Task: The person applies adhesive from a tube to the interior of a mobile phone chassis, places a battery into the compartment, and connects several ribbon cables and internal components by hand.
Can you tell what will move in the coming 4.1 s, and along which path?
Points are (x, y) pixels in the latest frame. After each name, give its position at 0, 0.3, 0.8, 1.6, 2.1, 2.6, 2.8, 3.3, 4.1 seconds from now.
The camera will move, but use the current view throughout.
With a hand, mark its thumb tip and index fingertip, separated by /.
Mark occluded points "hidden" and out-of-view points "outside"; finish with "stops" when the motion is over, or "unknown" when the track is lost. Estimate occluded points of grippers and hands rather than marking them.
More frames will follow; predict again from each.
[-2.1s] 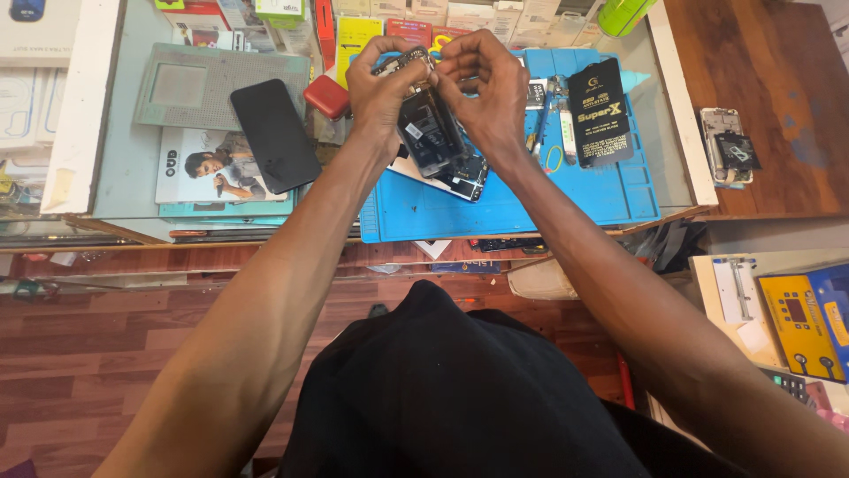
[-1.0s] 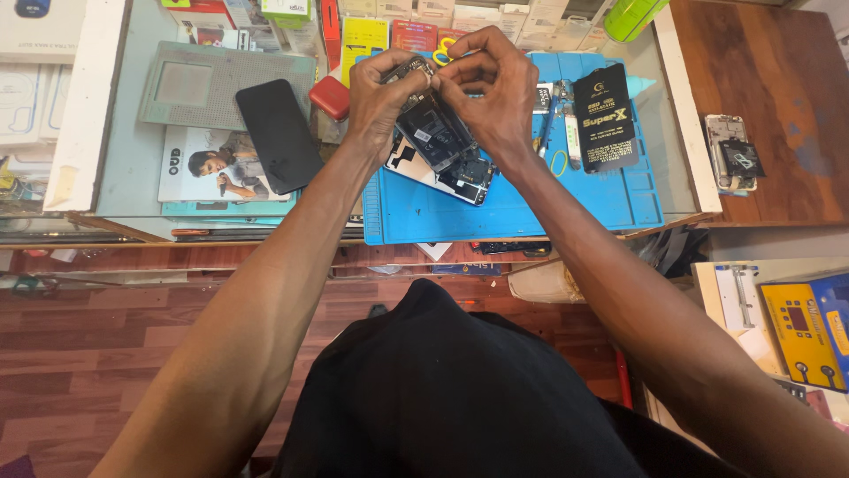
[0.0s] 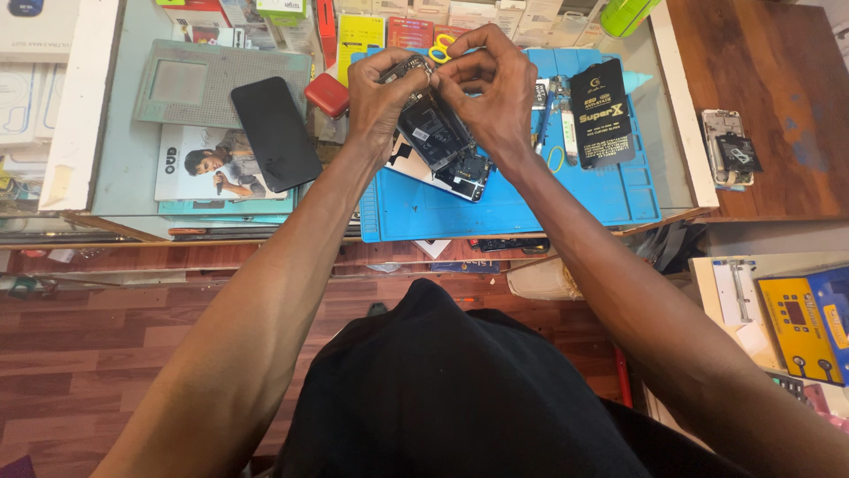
left hand: (430, 75)/(429, 70) (430, 76)/(430, 71) (434, 81)/(431, 73) (426, 68)/(430, 65) (418, 66)/(422, 64) (421, 72)/(424, 75) (426, 68)/(426, 74) (423, 69)/(423, 77) (415, 63)/(416, 72)
right hand: (435, 77)/(454, 52) (438, 76)/(454, 55) (438, 77)/(457, 55) (434, 80)/(449, 53) (434, 80)/(439, 47) (435, 81)/(438, 56) (435, 76)/(438, 58) (434, 86)/(437, 64) (433, 72)/(428, 54)

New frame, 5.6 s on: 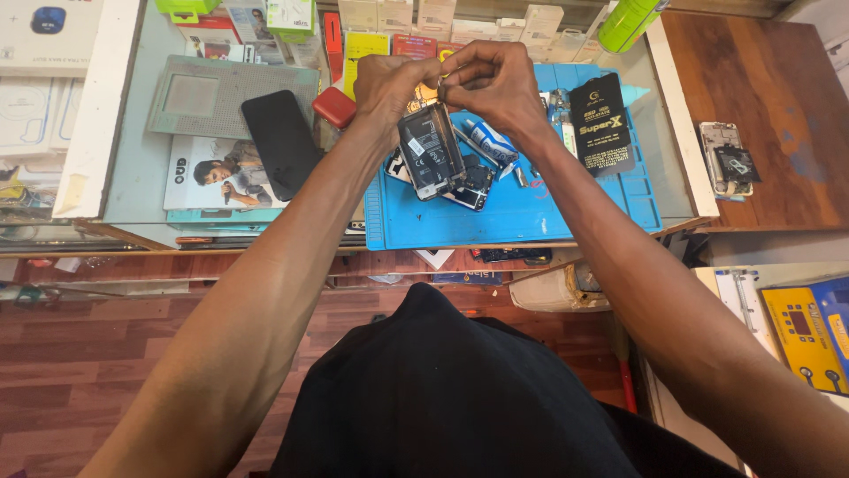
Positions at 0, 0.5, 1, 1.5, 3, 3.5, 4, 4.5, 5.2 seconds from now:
open phone chassis with battery: (426, 138) (424, 132) (428, 127) (431, 121) (407, 91) (409, 94) (409, 100) (403, 109) (364, 129)
left hand: (435, 74)/(430, 87) (430, 72)/(423, 84) (437, 63)/(434, 75) (438, 58)/(425, 68) (379, 20)/(371, 23) (388, 25)/(379, 27) (397, 43)/(394, 38) (400, 72)/(398, 69) (350, 99)/(364, 97)
right hand: (444, 93)/(446, 71) (443, 91)/(443, 68) (450, 84)/(449, 64) (454, 80)/(452, 53) (453, 98)/(441, 43) (455, 111)/(437, 50) (455, 123)/(449, 66) (441, 141)/(439, 89) (474, 118)/(468, 118)

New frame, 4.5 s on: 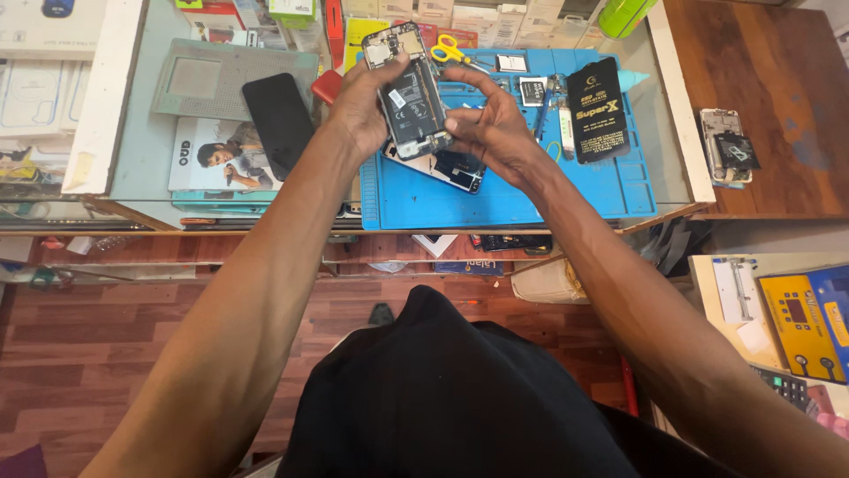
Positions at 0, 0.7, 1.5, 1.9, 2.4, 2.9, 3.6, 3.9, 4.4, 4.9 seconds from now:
open phone chassis with battery: (407, 92) (369, 113) (369, 128) (388, 134) (401, 128) (388, 129) (398, 126) (400, 122) (403, 113) (401, 111)
small black speaker module: (456, 148) (456, 148) (450, 141) (442, 128) (448, 127) (444, 126) (451, 130) (457, 107) (493, 120) (471, 131)
left hand: (405, 55)/(404, 52) (355, 82)/(369, 81) (355, 94)/(382, 95) (420, 121)/(400, 99) (435, 123)/(410, 99) (418, 123)/(401, 103) (428, 120)/(410, 99) (425, 108)/(407, 93) (394, 89)/(397, 86) (390, 95)/(382, 98)
right hand: (445, 125)/(445, 72) (479, 103)/(474, 103) (464, 142)/(457, 131) (458, 131)/(449, 119) (456, 127)/(459, 127) (452, 113)/(446, 120) (461, 123)/(458, 123) (457, 117)/(464, 105) (502, 105)/(495, 92) (456, 107)/(463, 96)

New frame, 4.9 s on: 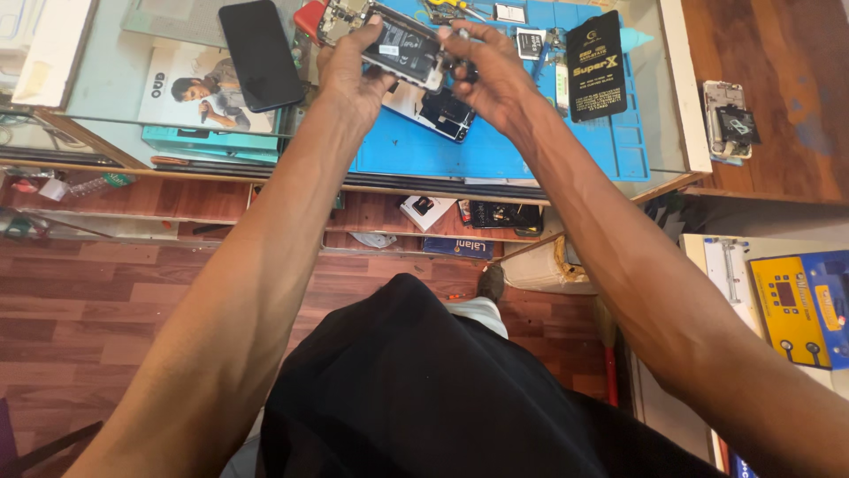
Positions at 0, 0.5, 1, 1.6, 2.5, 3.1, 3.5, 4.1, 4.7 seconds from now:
open phone chassis with battery: (387, 41) (409, 95) (412, 103) (409, 94) (413, 92) (414, 96) (403, 96) (384, 84) (379, 77)
small black speaker module: (460, 66) (463, 23) (447, 20) (447, 17) (426, 25) (430, 35) (427, 41) (405, 27) (394, 20)
left hand: (375, 20)/(368, 27) outside/(429, 60) (424, 74)/(441, 64) (419, 67)/(431, 45) (398, 21)/(435, 44) (412, 18)/(437, 41) (407, 26)/(422, 47) (395, 21)/(413, 34) (387, 12)/(407, 35)
right hand: (446, 39)/(455, 29) (448, 56)/(444, 30) (460, 18)/(454, 22) (464, 36)/(475, 22) (443, 42)/(445, 21) (438, 54)/(436, 33) (450, 56)/(446, 58) (461, 46)/(455, 40) (452, 71)/(444, 59)

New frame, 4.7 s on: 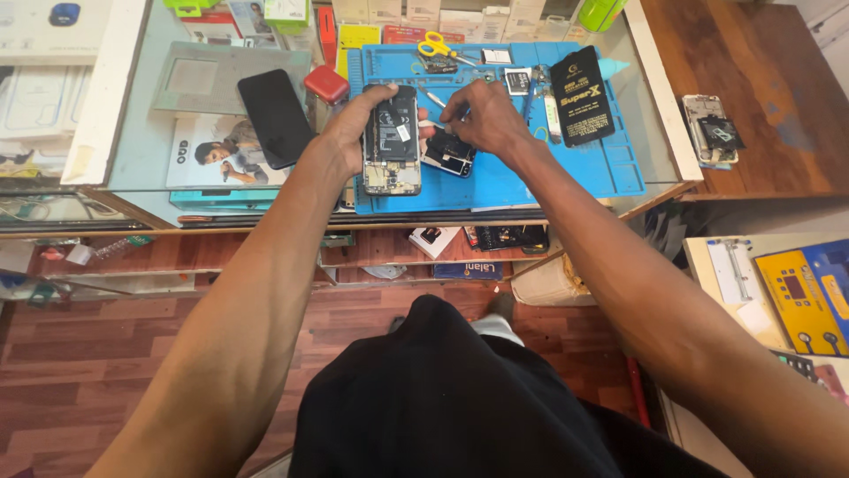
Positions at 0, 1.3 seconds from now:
open phone chassis with battery: (391, 139) (381, 163)
small black speaker module: (401, 92) (381, 116)
left hand: (394, 87)/(412, 102) (373, 115)/(396, 122)
right hand: (454, 126)/(446, 117) (467, 140)/(461, 117)

